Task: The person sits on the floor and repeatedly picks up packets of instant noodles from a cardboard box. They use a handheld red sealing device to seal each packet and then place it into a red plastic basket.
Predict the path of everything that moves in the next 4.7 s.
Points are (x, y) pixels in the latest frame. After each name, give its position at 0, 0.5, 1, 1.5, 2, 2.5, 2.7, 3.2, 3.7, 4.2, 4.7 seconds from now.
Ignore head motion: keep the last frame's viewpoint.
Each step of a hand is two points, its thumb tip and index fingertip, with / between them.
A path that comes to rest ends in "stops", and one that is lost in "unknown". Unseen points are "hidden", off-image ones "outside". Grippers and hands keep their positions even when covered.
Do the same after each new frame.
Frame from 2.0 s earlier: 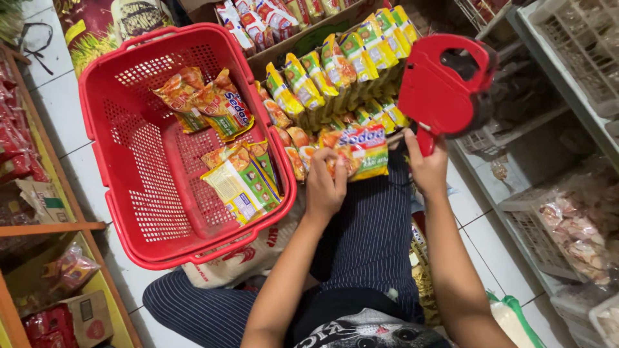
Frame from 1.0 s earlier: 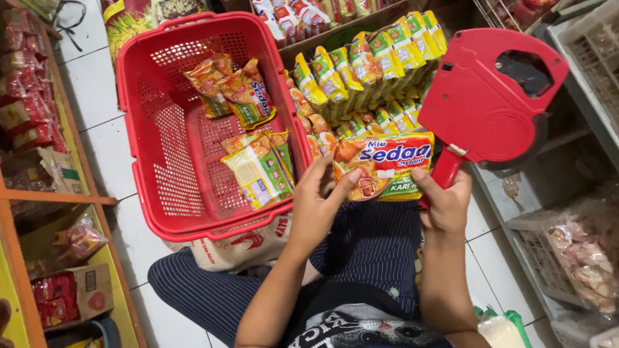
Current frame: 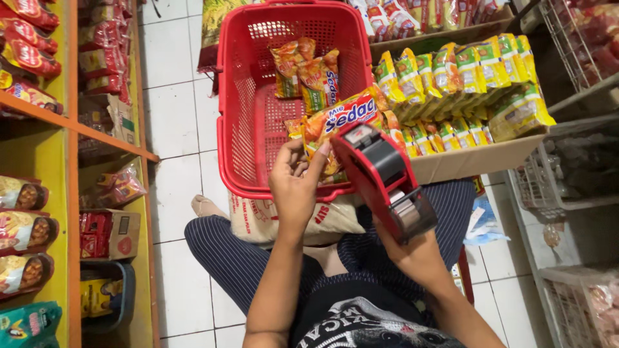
red handheld label gun: (385, 182) (467, 158) (580, 161) outside outside (569, 129) (535, 111) (455, 79) (458, 82) (442, 141) (380, 169)
yellow Mie Sedaap noodle packet: (343, 121) (324, 113) (331, 85) stops
yellow Mie Sedaap noodle packet: (519, 114) (519, 114) (519, 114) (533, 110) (517, 114) (469, 169) (436, 162) (362, 148) (363, 151) (330, 121) (313, 113)
left hand: (323, 147)/(315, 140) (334, 133)/(307, 102) (412, 169)/(412, 149) (552, 127)/(541, 102) (514, 137)/(511, 123) (442, 176)/(446, 159) (412, 168)/(401, 121) (318, 139)/(325, 134) (322, 149)/(323, 139) (309, 138)/(302, 133) (294, 134)/(286, 129)
right hand: (378, 224)/(380, 212) (435, 205)/(434, 195) (522, 196)/(518, 188) (586, 182)/(570, 176) (573, 191)/(559, 185) (514, 185)/(505, 176) (474, 174)/(472, 158) (407, 145)/(416, 127) (407, 146)/(415, 133) (409, 190)/(416, 172) (376, 211)/(377, 196)

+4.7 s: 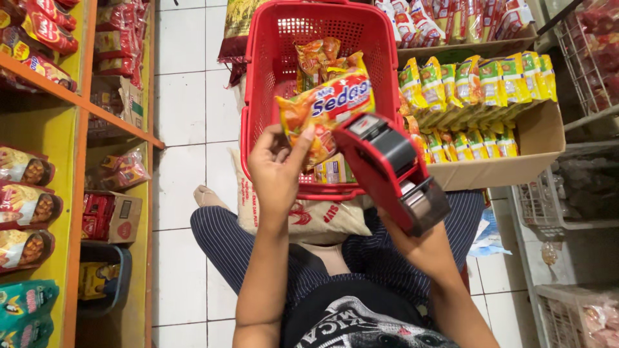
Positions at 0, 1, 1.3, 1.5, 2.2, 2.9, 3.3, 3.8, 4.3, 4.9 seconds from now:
red handheld label gun: (390, 172) (557, 143) (560, 117) (554, 119) (559, 142) (523, 124) (501, 145) (448, 170) (438, 167) (507, 158)
yellow Mie Sedaap noodle packet: (327, 111) (360, 114) stops
yellow Mie Sedaap noodle packet: (426, 136) (426, 136) (426, 136) (423, 123) (464, 142) (415, 156) (360, 135) (351, 127) (307, 106) (352, 98)
left hand: (308, 131)/(300, 126) (393, 149)/(390, 133) (435, 151)/(412, 125) (419, 145)/(409, 130) (415, 138)/(411, 134) (393, 174)/(389, 149) (345, 159)/(339, 142) (348, 153)/(335, 139) (301, 140)/(280, 130) (352, 148)/(346, 120)
right hand: (383, 214)/(385, 199) (507, 185)/(506, 176) (514, 160)/(497, 155) (512, 158)/(494, 151) (517, 176)/(501, 172) (457, 181)/(461, 179) (449, 193)/(451, 180) (404, 214)/(412, 197) (416, 213)/(416, 204) (465, 201)/(467, 191)

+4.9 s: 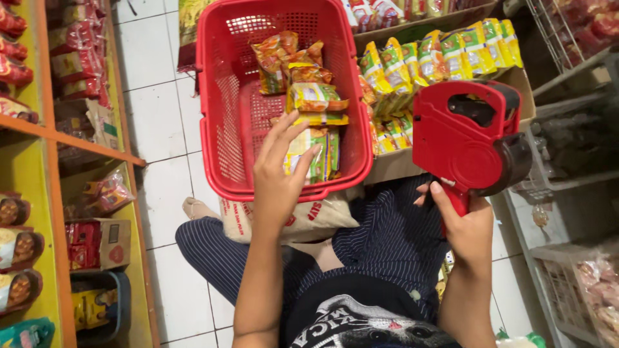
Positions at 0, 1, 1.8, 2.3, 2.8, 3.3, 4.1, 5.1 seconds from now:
red handheld label gun: (469, 138) (505, 113) (532, 118) (532, 118) (501, 104) (502, 98) (406, 154) (449, 139)
yellow Mie Sedaap noodle packet: hidden (365, 118) (382, 111) (421, 152) (407, 156) (394, 156) (308, 121) (314, 84)
left hand: (315, 150)/(304, 123) (385, 142)/(381, 119) (390, 139)/(385, 130) (404, 193)/(398, 194) (378, 164)/(353, 140) (368, 179)/(365, 161) (308, 152)/(295, 135) (313, 120)/(282, 89)
right hand: (435, 186)/(437, 175) (469, 159)/(459, 157) (491, 165)/(477, 164) (485, 165)/(468, 166) (445, 168)/(453, 145) (445, 159)/(445, 149) (376, 209)/(378, 186) (417, 195)/(423, 178)

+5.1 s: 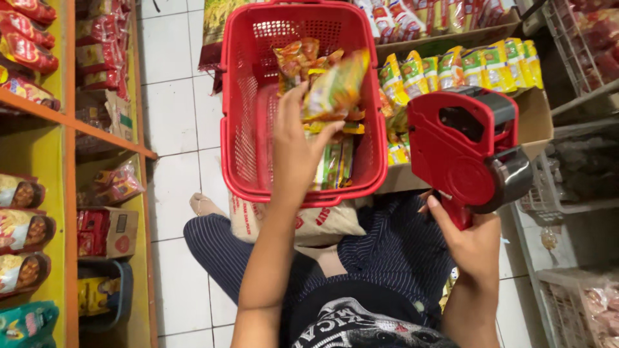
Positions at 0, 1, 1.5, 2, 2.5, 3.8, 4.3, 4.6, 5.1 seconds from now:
red handheld label gun: (467, 150) (531, 81) (525, 89) (523, 99) (486, 104) (554, 122) (441, 168) (400, 167) (410, 169)
yellow Mie Sedaap noodle packet: (393, 80) (393, 80) (400, 100) (399, 139) (383, 174) (401, 167) (340, 127) (334, 118) (282, 119)
left hand: (334, 122)/(306, 89) (405, 124)/(399, 58) (398, 126)/(408, 97) (376, 180)/(377, 148) (372, 208)/(351, 175) (369, 178)/(370, 158) (327, 153)/(318, 137) (330, 153)/(318, 139) (275, 148)/(255, 136)
right hand: (431, 203)/(438, 187) (487, 132)/(476, 129) (484, 136)/(470, 137) (527, 148)/(471, 138) (437, 178)/(434, 161) (454, 174)/(473, 155) (405, 211)/(413, 197) (378, 213)/(388, 194) (390, 220)/(395, 205)

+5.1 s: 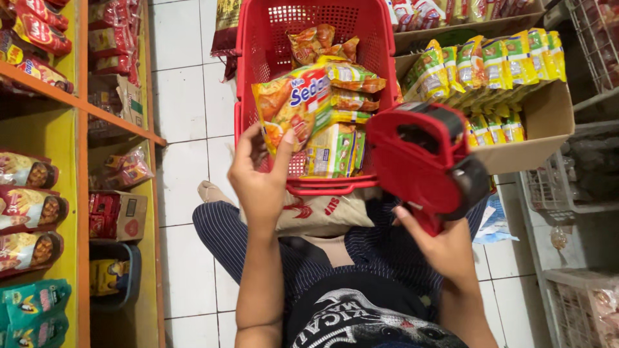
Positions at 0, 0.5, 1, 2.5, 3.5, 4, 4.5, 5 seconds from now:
red handheld label gun: (424, 164) (470, 148) (566, 107) (560, 105) (577, 114) (548, 110) (495, 132) (395, 153)
yellow Mie Sedaap noodle packet: (293, 108) (276, 154) stops
yellow Mie Sedaap noodle packet: (408, 96) (408, 96) (408, 96) (430, 103) (438, 165) (407, 166) (337, 125) (324, 113)
left hand: (287, 137)/(267, 125) (304, 150)/(288, 134) (408, 130)/(401, 106) (408, 124)/(450, 83) (379, 166)/(376, 133) (373, 179)/(372, 165) (315, 145)/(304, 133) (318, 146)/(305, 136)
right hand: (400, 215)/(406, 200) (438, 195)/(439, 186) (511, 156)/(507, 149) (512, 147)/(501, 143) (491, 171)/(485, 158) (458, 172)/(460, 157) (431, 185)/(442, 170) (376, 206)/(378, 187)

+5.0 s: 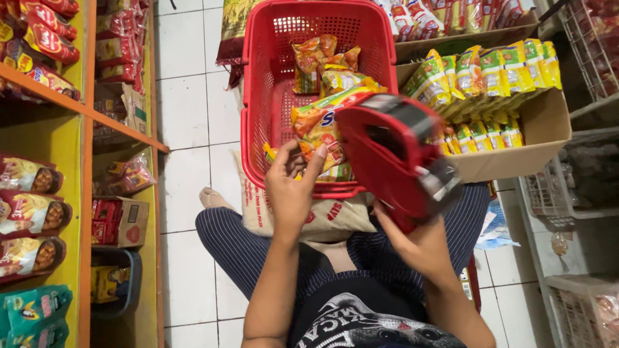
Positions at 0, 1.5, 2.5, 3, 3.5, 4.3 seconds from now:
red handheld label gun: (397, 159) (562, 110) (562, 108) (533, 119) (551, 118) (554, 136)
yellow Mie Sedaap noodle packet: (327, 121) (285, 112) stops
yellow Mie Sedaap noodle packet: (428, 79) (428, 79) (438, 79) (429, 168) (413, 166) (361, 147)
left hand: (321, 152)/(309, 143) (421, 134)/(419, 106) (420, 81)/(410, 69) (397, 167)/(387, 146) (365, 184)/(360, 148) (339, 168)/(331, 149)
right hand: (378, 212)/(380, 193) (502, 160)/(503, 153) (511, 148)/(500, 146) (469, 190)/(471, 173) (467, 177)/(474, 156) (469, 185)/(479, 173)

